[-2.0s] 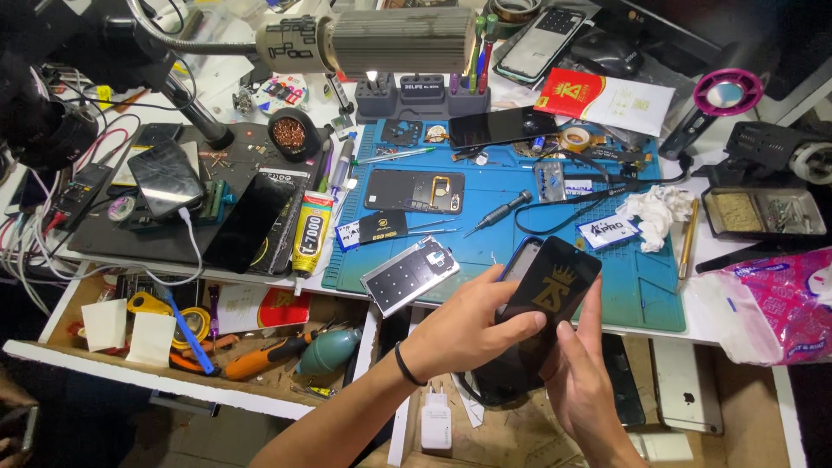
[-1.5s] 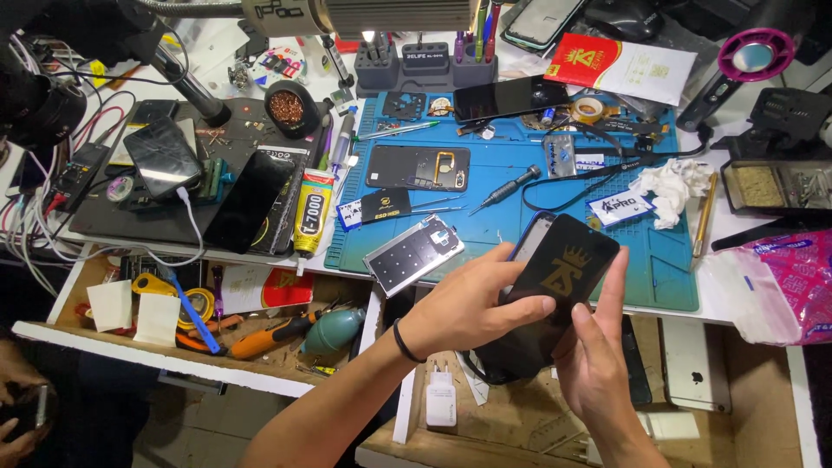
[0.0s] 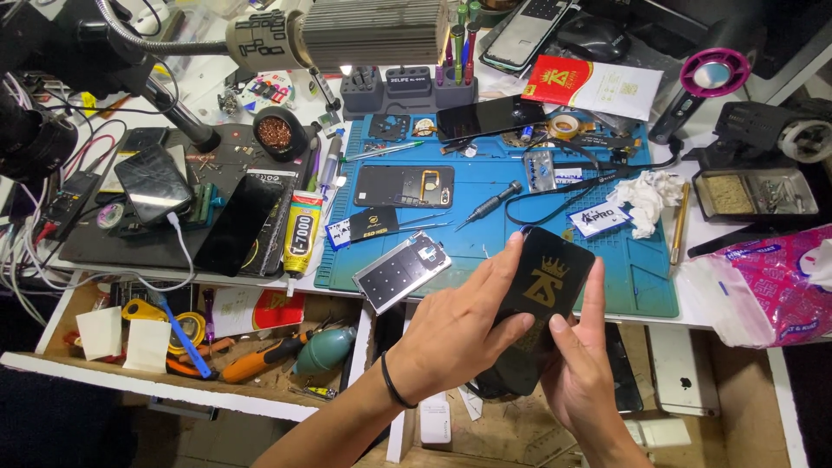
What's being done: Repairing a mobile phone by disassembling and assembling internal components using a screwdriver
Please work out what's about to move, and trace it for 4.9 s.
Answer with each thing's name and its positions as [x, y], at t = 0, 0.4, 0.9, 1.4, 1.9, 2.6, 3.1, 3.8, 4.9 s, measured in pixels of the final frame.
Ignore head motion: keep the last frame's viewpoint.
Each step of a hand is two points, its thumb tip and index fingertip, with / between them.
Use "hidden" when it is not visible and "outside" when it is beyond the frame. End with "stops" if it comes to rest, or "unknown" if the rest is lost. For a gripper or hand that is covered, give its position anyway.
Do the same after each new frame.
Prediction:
blue smartphone with gold logo on its screen: [536, 307] [533, 311] [556, 293] [556, 297] [523, 289] [526, 295] [507, 320] [515, 325] [583, 317]
left hand: [527, 319]/[516, 234] [520, 315]/[515, 232] [548, 378]/[486, 273] [540, 365]/[502, 273] [525, 342]/[497, 277] [491, 329]/[530, 289] [451, 324]/[528, 332] [476, 331]/[520, 314] [393, 306]/[377, 233]
right hand: [554, 316]/[598, 258] [554, 317]/[600, 262] [574, 308]/[636, 265] [570, 317]/[639, 273] [547, 317]/[593, 269] [573, 395]/[576, 349] [541, 337]/[514, 313] [550, 327]/[526, 304] [604, 311]/[569, 288]

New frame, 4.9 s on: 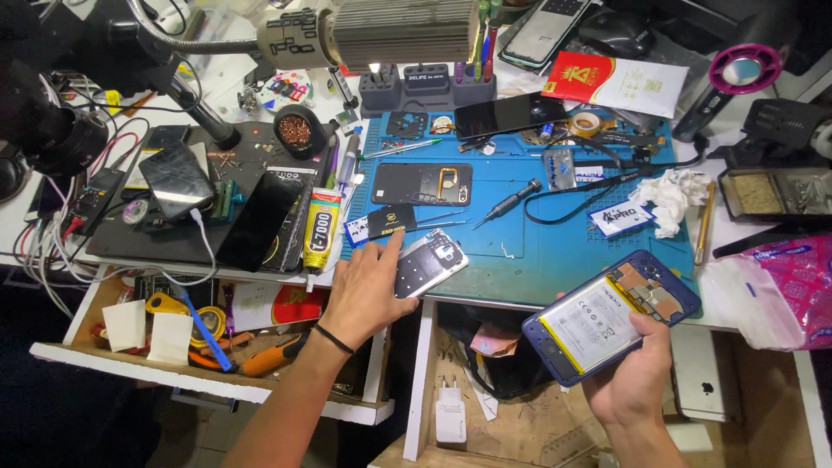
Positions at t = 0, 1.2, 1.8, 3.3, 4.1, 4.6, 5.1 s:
blue smartphone with gold logo on its screen: [611, 319] [589, 324] [589, 324] [587, 317] [598, 325] [595, 326] [586, 327]
black and silver phone inner cover plate: [422, 266] [578, 320] [578, 321] [524, 293] [575, 334] stops
left hand: [416, 304]/[400, 231] [566, 364]/[543, 279] [568, 366]/[542, 281] [528, 345]/[492, 267] [567, 373]/[541, 297] [561, 373]/[532, 296] [560, 372]/[529, 296]
right hand: [634, 313]/[596, 289] [664, 331]/[559, 284] [665, 333]/[563, 286] [676, 329]/[571, 284] [674, 334]/[568, 283] [677, 335]/[565, 285] [603, 341]/[565, 291]

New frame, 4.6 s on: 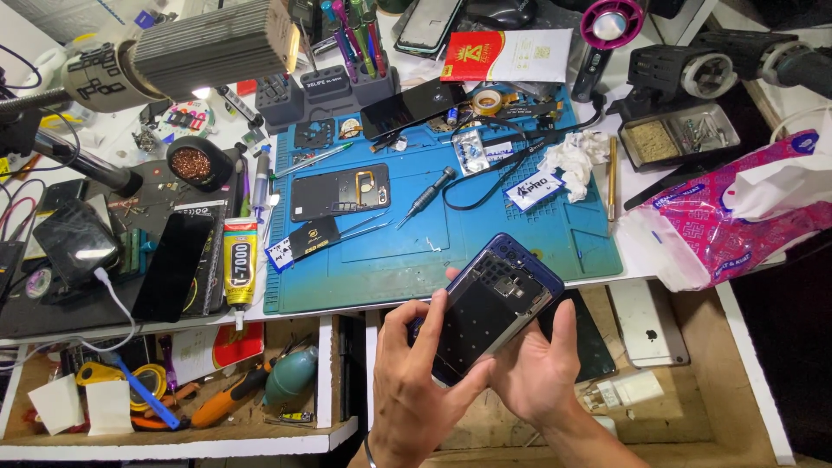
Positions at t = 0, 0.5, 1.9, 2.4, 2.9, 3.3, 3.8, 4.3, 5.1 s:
blue smartphone with gold logo on its screen: [498, 307] [495, 309] [497, 303] [496, 311] [492, 320] [462, 352] [446, 371] [442, 377] [441, 381]
black and silver phone inner cover plate: [486, 317] [485, 317] [497, 303] [496, 311] [492, 320] [462, 352] [446, 371] [442, 377] [441, 381]
left hand: [484, 358]/[438, 289] [483, 357]/[435, 290] [435, 336]/[438, 313] [431, 340]/[441, 325] [438, 362]/[441, 342] [411, 349]/[413, 297] [404, 340]/[410, 277] [427, 309]/[433, 282] [449, 319]/[458, 297]
right hand: [571, 301]/[466, 272] [508, 320]/[474, 275] [499, 307]/[485, 263] [497, 311]/[484, 265] [488, 313]/[475, 279] [463, 347]/[457, 308] [449, 363]/[448, 305] [441, 369]/[436, 314] [434, 373]/[426, 316]

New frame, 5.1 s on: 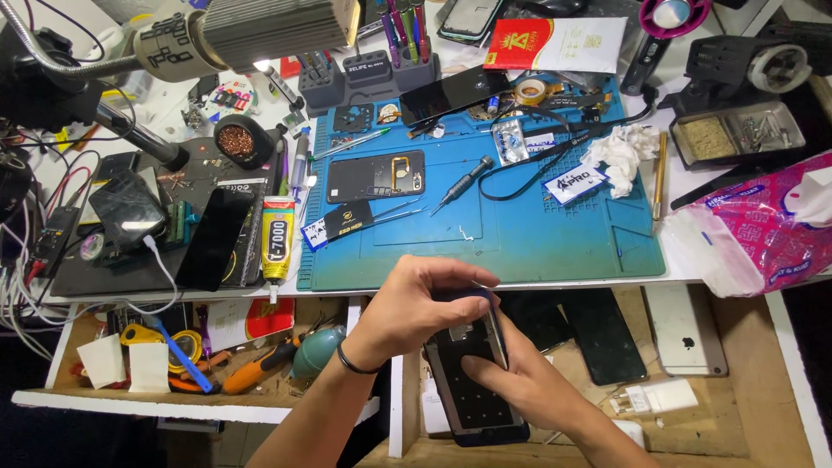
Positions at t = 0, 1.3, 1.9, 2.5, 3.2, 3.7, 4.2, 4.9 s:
blue smartphone with gold logo on its screen: [473, 368] [529, 300] [529, 302] [502, 290] [506, 318] [578, 322] [585, 309] [573, 278]
black and silver phone inner cover plate: [473, 368] [529, 300] [530, 302] [502, 290] [511, 316] hidden hidden hidden
left hand: [486, 306]/[496, 286] [491, 316]/[502, 298] [498, 319]/[499, 299] [472, 304]/[476, 285] [476, 354]/[485, 313] [494, 419]/[533, 329] [496, 403]/[537, 325] [475, 317]/[463, 252]
right hand: [466, 360]/[459, 303] [535, 286]/[533, 253] [524, 291]/[529, 260] [502, 313]/[580, 232] [521, 346]/[523, 279] [579, 348]/[579, 272] [583, 332]/[581, 268] [582, 298]/[581, 228]

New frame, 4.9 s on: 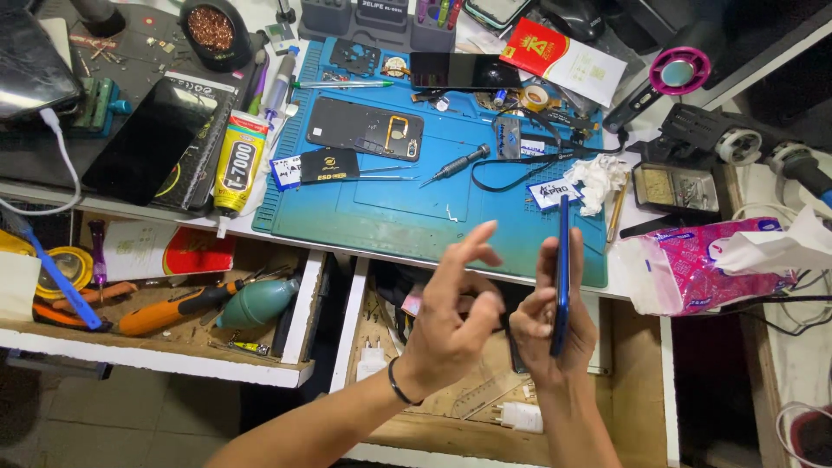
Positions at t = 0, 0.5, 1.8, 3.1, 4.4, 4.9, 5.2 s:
blue smartphone with gold logo on its screen: [562, 276] [630, 160] [467, 260] [512, 237] [515, 245] stops
left hand: [486, 294]/[492, 230] [489, 319]/[496, 267] [434, 270]/[474, 232] [453, 263]/[465, 240] [449, 256]/[454, 253] stops
right hand: [571, 295]/[575, 234] [644, 166]/[649, 137] [525, 307]/[523, 310] [502, 254]/[530, 207] [489, 273]/[531, 223] stops

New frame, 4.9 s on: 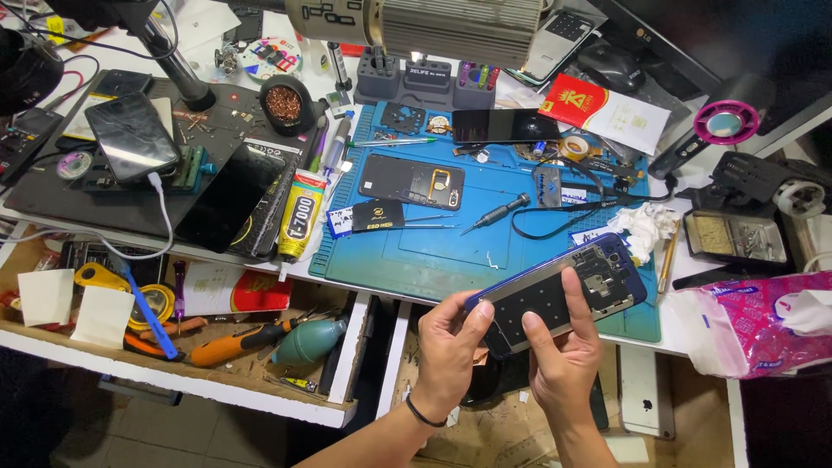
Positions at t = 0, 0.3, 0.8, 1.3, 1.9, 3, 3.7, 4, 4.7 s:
blue smartphone with gold logo on its screen: [555, 295] [553, 296] [546, 295] [566, 300] [770, 354] [608, 292] [600, 293] stops
black and silver phone inner cover plate: [555, 295] [553, 296] [546, 295] [573, 301] hidden [610, 292] [602, 293] stops
left hand: [488, 307]/[494, 301] [487, 305]/[493, 301] [491, 305]/[495, 300] [475, 313]/[490, 284] [481, 308]/[503, 294] [384, 232]/[406, 213] [319, 209]/[351, 194] [315, 254]/[320, 231] [405, 231]/[409, 216]
right hand: [528, 322]/[568, 273] [525, 322]/[564, 272] [521, 321]/[542, 272] [567, 325]/[585, 267] [752, 380]/[793, 344] [581, 296]/[621, 272] [577, 297]/[616, 272] stops

